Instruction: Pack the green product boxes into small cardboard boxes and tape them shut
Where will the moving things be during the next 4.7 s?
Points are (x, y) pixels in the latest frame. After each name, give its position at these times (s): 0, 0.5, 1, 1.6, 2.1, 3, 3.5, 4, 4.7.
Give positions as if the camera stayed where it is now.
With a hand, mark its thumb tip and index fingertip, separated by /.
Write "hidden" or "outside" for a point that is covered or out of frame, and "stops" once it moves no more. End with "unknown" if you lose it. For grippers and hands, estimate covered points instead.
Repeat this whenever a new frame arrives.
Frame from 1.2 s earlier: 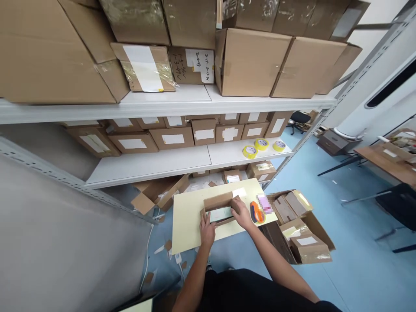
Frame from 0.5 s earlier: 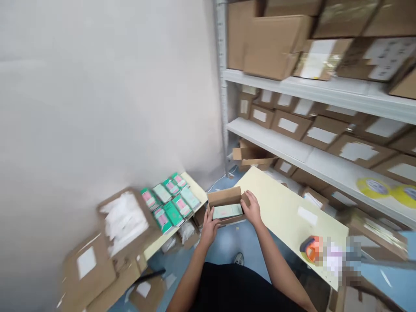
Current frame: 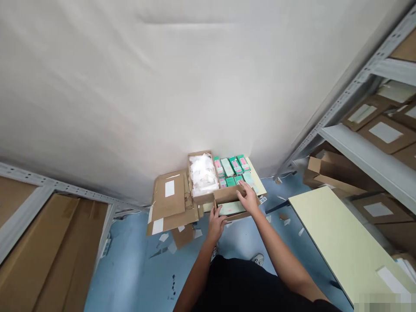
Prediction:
small cardboard box: (231, 205) (208, 215) (211, 213) (256, 206) (316, 217) (356, 222) (353, 223) (354, 221) (357, 222)
pale green product box: (231, 208) (207, 216) (211, 216) (252, 212) (316, 221) (354, 222) (352, 223) (351, 220) (354, 223)
small white packets: hidden hidden (210, 174) (259, 210) (321, 222) (360, 221) (357, 222) (355, 220) (358, 222)
left hand: (225, 221)/(227, 220) (196, 229)/(201, 228) (200, 228)/(205, 227) (245, 221)/(248, 220) (295, 220)/(298, 222) (330, 212)/(331, 203) (329, 220)/(342, 213) unknown
right hand: (239, 191)/(238, 181) (212, 193)/(209, 188) (212, 184)/(212, 185) (261, 219)/(261, 207) (341, 234)/(343, 226) (371, 248)/(387, 252) (366, 251)/(380, 266) (356, 234)/(361, 236) (363, 240)/(362, 238)

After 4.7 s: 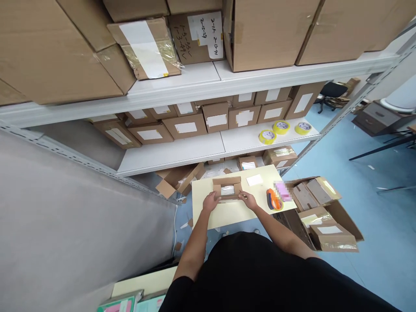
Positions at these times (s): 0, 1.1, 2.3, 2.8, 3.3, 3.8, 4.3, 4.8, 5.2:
small cardboard box: (228, 189) (229, 193) (242, 191) (242, 193) stops
orange and blue tape dispenser: (274, 199) (274, 199) (269, 195) (268, 193) (248, 185) (253, 191) (253, 192) (248, 189) (246, 191)
left hand: (220, 198)/(217, 192) (218, 194)/(218, 187) (233, 191)/(226, 187) unknown
right hand: (239, 196)/(238, 193) (242, 195)/(245, 189) (270, 200)/(270, 201) (268, 197)/(270, 193) (253, 190)/(253, 189) (254, 197)/(255, 193) (253, 195)/(252, 192) (251, 189)/(255, 190) (247, 192)/(252, 191)

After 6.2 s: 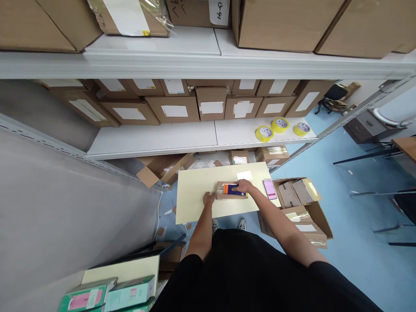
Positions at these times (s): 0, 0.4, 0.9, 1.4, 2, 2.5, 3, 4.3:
small cardboard box: (229, 191) (231, 191) (232, 189) (218, 187) (226, 190) (237, 190) (219, 189) (214, 187)
orange and blue tape dispenser: (231, 189) (231, 189) (260, 188) (235, 187) (234, 187) (259, 194) (219, 185) (222, 184)
left hand: (214, 188)/(215, 193) (219, 186)/(220, 187) (219, 186)/(220, 187) (204, 182)/(202, 183) (220, 182)/(217, 181) (229, 182)/(226, 181) (211, 180)/(209, 179) (207, 175)/(205, 175)
right hand: (232, 190)/(237, 189) (230, 190)/(236, 187) (259, 188)/(265, 187) (236, 186)/(242, 188) (232, 186)/(240, 186) (260, 192)/(267, 197) (220, 185)/(227, 186) (222, 182)/(230, 185)

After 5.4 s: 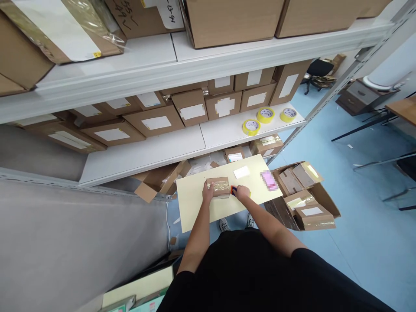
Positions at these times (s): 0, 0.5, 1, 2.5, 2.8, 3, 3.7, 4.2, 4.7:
small cardboard box: (218, 187) (219, 186) (218, 187) (224, 182) stops
orange and blue tape dispenser: (237, 191) (256, 189) stops
white adhesive label: (242, 172) (242, 172) (242, 172) (242, 172) (242, 170) (244, 168) (252, 165) (262, 167) (272, 167)
left hand: (212, 182)/(208, 179) (211, 181)/(208, 180) (212, 183)/(206, 180) (226, 196)/(222, 189) (227, 196)/(222, 188) (228, 196)/(222, 188) (248, 166)/(244, 171) (255, 169)/(254, 164) (263, 168)/(261, 169)
right hand: (234, 190)/(238, 190) (257, 196)/(258, 192) (223, 187)/(223, 185) (243, 174)/(249, 171) (248, 171)/(249, 171) (250, 169)/(251, 171) (258, 173)/(258, 167) (264, 164)/(260, 166) (277, 164)/(277, 169)

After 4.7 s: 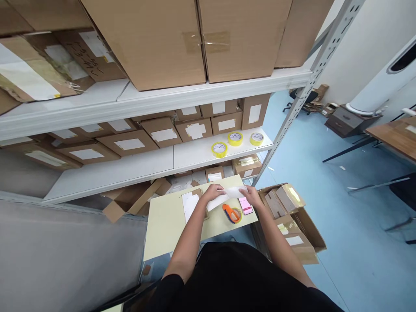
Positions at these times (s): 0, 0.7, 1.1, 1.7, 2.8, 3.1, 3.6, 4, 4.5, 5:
white adhesive label: (233, 192) (224, 194) (210, 196) (200, 192) (211, 204) (212, 202) (212, 203) (207, 209) (195, 211) (134, 209)
left hand: (227, 193)/(226, 194) (217, 185)/(218, 183) (209, 203)/(208, 205) (204, 202)/(204, 199) (211, 206)/(214, 202) (212, 208)/(214, 203) (214, 211)/(215, 206) (206, 208)/(208, 207) (199, 212)/(201, 213) (117, 221)/(125, 222)
right hand: (239, 189)/(241, 194) (234, 195)/(231, 194) (220, 193)/(221, 184) (216, 200)/(217, 201) (213, 203)/(213, 206) (211, 205)/(211, 207) (212, 207)/(212, 209) (211, 211)/(211, 213) (201, 210)/(203, 212) (181, 203)/(188, 205)

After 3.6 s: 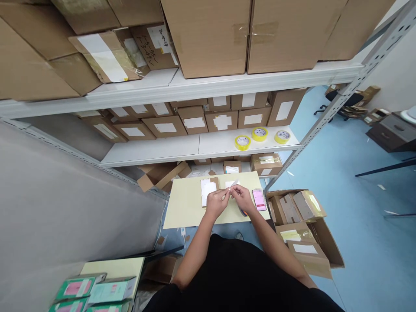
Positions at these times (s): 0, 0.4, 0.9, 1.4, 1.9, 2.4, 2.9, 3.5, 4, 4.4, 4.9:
white adhesive label: (231, 187) (226, 191) (214, 191) (163, 180) (124, 195) (155, 189) (200, 192) (211, 194) stops
label backing paper: hidden hidden hidden (202, 186) (153, 180) hidden hidden hidden hidden hidden hidden
left hand: (231, 193)/(233, 190) (224, 189)/(226, 190) (218, 192)/(219, 194) (151, 186)/(156, 189) (121, 200)/(128, 201) (156, 197)/(158, 198) (194, 193)/(193, 195) (209, 200)/(207, 200) stops
right hand: (230, 190)/(229, 193) (229, 193)/(229, 195) (219, 191)/(221, 194) (202, 183)/(207, 186) (154, 175)/(159, 177) (164, 189)/(164, 195) (203, 193)/(207, 194) (217, 199)/(220, 198) (220, 203)/(222, 201) stops

